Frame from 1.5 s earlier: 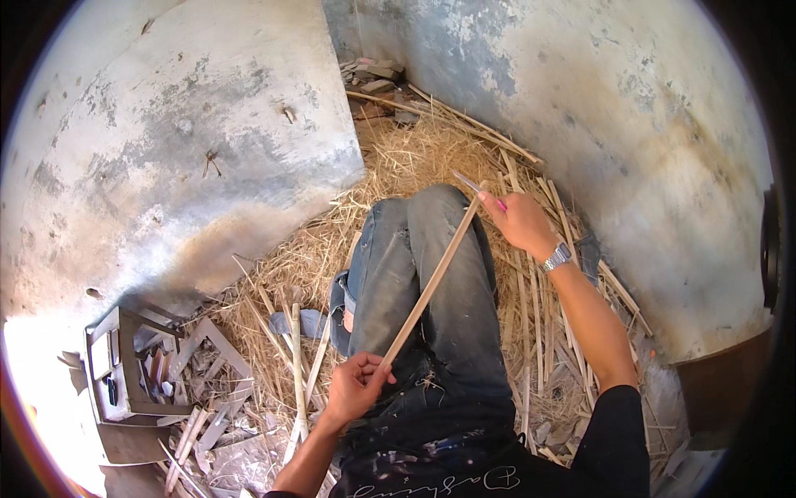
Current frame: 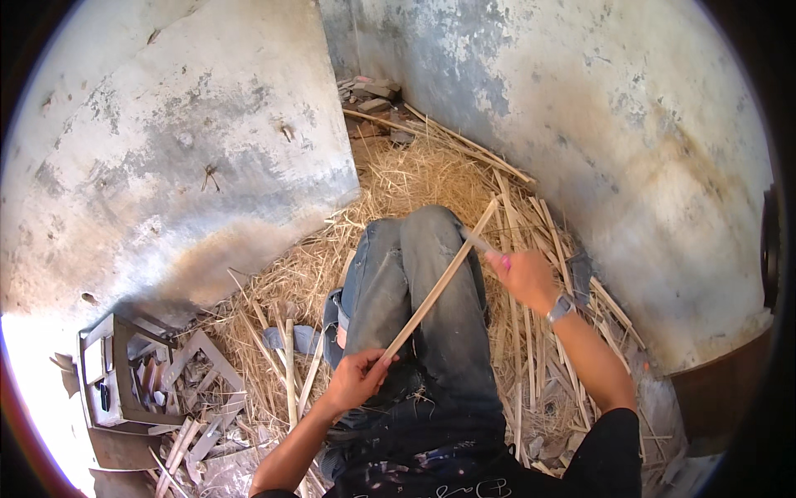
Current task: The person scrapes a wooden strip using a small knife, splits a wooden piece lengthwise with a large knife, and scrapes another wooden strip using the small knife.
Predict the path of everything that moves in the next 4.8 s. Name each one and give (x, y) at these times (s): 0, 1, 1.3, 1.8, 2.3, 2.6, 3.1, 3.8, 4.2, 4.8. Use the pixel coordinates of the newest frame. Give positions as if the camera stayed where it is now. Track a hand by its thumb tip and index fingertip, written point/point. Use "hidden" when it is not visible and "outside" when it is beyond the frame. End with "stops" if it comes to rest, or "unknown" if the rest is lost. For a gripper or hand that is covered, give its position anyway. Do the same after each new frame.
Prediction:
long thin wooden strip: (439, 286) (453, 281) (453, 282) (440, 285) (454, 256) (414, 266) (409, 269) (337, 266) (408, 253) (395, 261)
small knife with pink handle: (496, 255) (503, 282) (512, 260) (529, 232) (500, 202) (443, 246) (443, 250) (567, 288) (466, 297) (440, 271)
left hand: (389, 361)/(397, 360) (402, 360)/(403, 343) (403, 364)/(402, 349) (386, 368)/(387, 352) (402, 359)/(415, 356) (388, 370)/(400, 359) (365, 373)/(357, 349) (325, 367)/(357, 368) (374, 338)/(390, 354) (352, 351)/(353, 379)
right hand: (492, 255)/(516, 275) (483, 292)/(505, 306) (493, 268)/(513, 291) (526, 224)/(537, 256) (472, 209)/(467, 218) (412, 259)/(412, 261) (424, 250)/(431, 270) (567, 297)/(541, 307) (477, 294)/(463, 304) (439, 264)/(439, 270)

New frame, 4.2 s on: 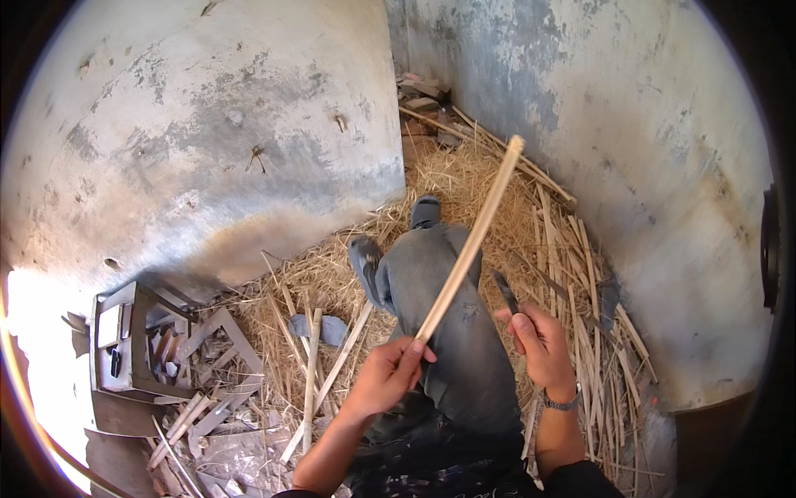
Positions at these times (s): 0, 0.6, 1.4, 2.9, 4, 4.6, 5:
long thin wooden strip: (464, 261) (449, 267) (426, 310) (451, 241) (435, 250) (445, 258) (451, 234)
small knife with pink handle: (514, 311) (493, 283) (516, 259) (472, 338) stops
left hand: (420, 341)/(432, 358) (395, 351)/(390, 378) (351, 356)/(343, 359) (422, 335)/(427, 364) (413, 370)/(416, 395) (408, 377)/(414, 401) (422, 347)/(430, 372)
right hand: (526, 310)/(509, 317) (493, 276)/(491, 281) (488, 275)/(499, 238) (451, 338)/(477, 341) (437, 345)/(467, 344) stops

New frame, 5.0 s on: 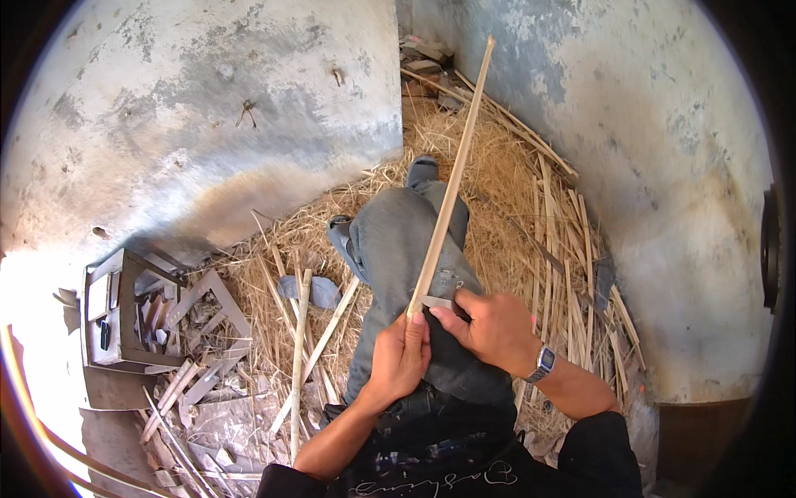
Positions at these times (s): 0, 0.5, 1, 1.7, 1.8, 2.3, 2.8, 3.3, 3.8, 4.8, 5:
long thin wooden strip: (453, 192) (433, 241) (435, 263) (441, 192) (442, 195) (427, 251) (383, 326) (434, 255) (459, 189) (384, 339) (380, 340)
small knife with pink handle: (466, 310) (463, 305) (473, 297) (468, 306) (466, 305) (466, 298) (468, 292) (476, 291) (473, 303) (470, 280) (472, 277)
left hand: (417, 312)/(424, 340) (387, 385)/(388, 410) (378, 403)/(387, 423) (423, 327)/(424, 345) (417, 332)/(418, 350) (390, 400)/(389, 413) (319, 449)/(317, 456) (358, 401)/(353, 414) (418, 334)/(411, 354) (325, 451)/(321, 458) (324, 448)/(320, 454)
right hand: (438, 314)/(464, 313) (434, 309)/(467, 313) (447, 297)/(475, 306) (441, 313)/(473, 314) (439, 311)/(470, 314) (436, 304)/(468, 309) (439, 296)/(470, 305) (455, 292)/(476, 300) (446, 308)/(475, 311) (442, 286)/(471, 289) (450, 277)/(477, 286)

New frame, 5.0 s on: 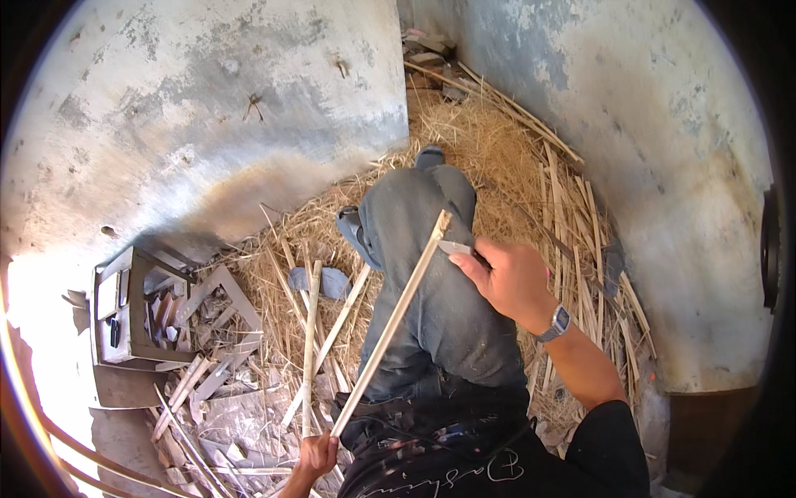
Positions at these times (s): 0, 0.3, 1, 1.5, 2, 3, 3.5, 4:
long thin wooden strip: (391, 329) (392, 323) (414, 270) (452, 228) (457, 237) (456, 230) (460, 216) (419, 233)
small knife with pink handle: (480, 256) (500, 242) (514, 212) (513, 220) (527, 189) (496, 226) (476, 262) (516, 213)
left hand: (335, 439)/(331, 446) (331, 426)/(326, 437) (346, 363)/(348, 355) (384, 330)/(390, 317) (393, 339)/(386, 314) (397, 333)/(393, 320) (407, 317)/(408, 306) (393, 309)/(416, 309)
right hand: (459, 256)/(486, 266) (481, 238)/(487, 236) (490, 207)/(489, 194) (504, 216)/(495, 208) (516, 187)/(517, 166) (486, 221)/(477, 213) (477, 245)/(467, 241) (498, 217)/(499, 206)

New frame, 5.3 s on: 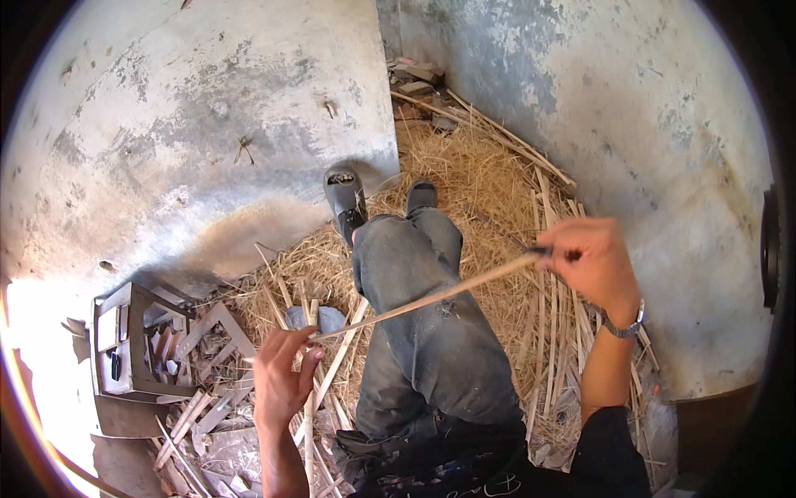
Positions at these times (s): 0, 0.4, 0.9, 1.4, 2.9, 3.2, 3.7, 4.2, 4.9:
long thin wooden strip: (429, 299) (433, 220) (443, 219) (451, 226) (434, 232) (430, 257) (442, 233) (436, 236) (420, 272)
small knife with pink handle: (560, 254) (524, 280) (464, 293) (479, 315) (461, 319) (460, 312) (475, 309) (460, 318) (455, 317)
left hand: (314, 345)/(303, 333) (388, 353)/(394, 331) (412, 326)/(412, 311) (414, 329)/(408, 308) (403, 349)/(406, 352) (390, 394)/(394, 396) (391, 362)/(401, 366) (389, 356)/(400, 363) (365, 414)/(375, 419)
right hand: (544, 260)/(541, 255) (539, 253)/(522, 250) (468, 303)/(474, 307) (468, 316)/(485, 321) (435, 325)/(469, 327) (436, 319)/(468, 322) (462, 316)/(450, 288) (451, 329)/(429, 309) (445, 332)/(421, 316)

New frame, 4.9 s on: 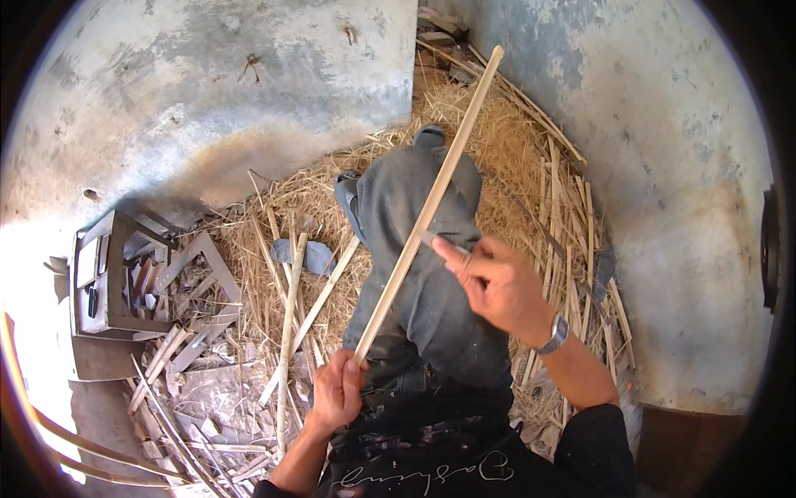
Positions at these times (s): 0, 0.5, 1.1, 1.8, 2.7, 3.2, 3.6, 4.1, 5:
long thin wooden strip: (429, 209) (378, 281) (437, 209) (398, 255) (379, 283) (371, 283) (389, 259) (407, 244) (472, 151)
small knife with pink handle: (468, 261) (469, 247) (476, 272) (472, 268) (513, 239) (493, 231) (482, 243) (483, 243) (500, 242)
left hand: (351, 362)/(361, 369) (298, 419)/(302, 425) (347, 349)/(350, 360) (308, 393)/(310, 403) (290, 399)/(289, 406) (277, 394)/(275, 405) (293, 380)/(291, 390) (308, 364)/(307, 378) (380, 276)/(377, 300)
right hand: (454, 278)/(432, 254) (462, 261)/(439, 236) (464, 277)/(450, 252) (461, 276)/(444, 258) (505, 241)/(502, 202) (481, 231)/(481, 197) (475, 243)/(466, 206) (479, 243)/(467, 206) (474, 254)/(466, 216)

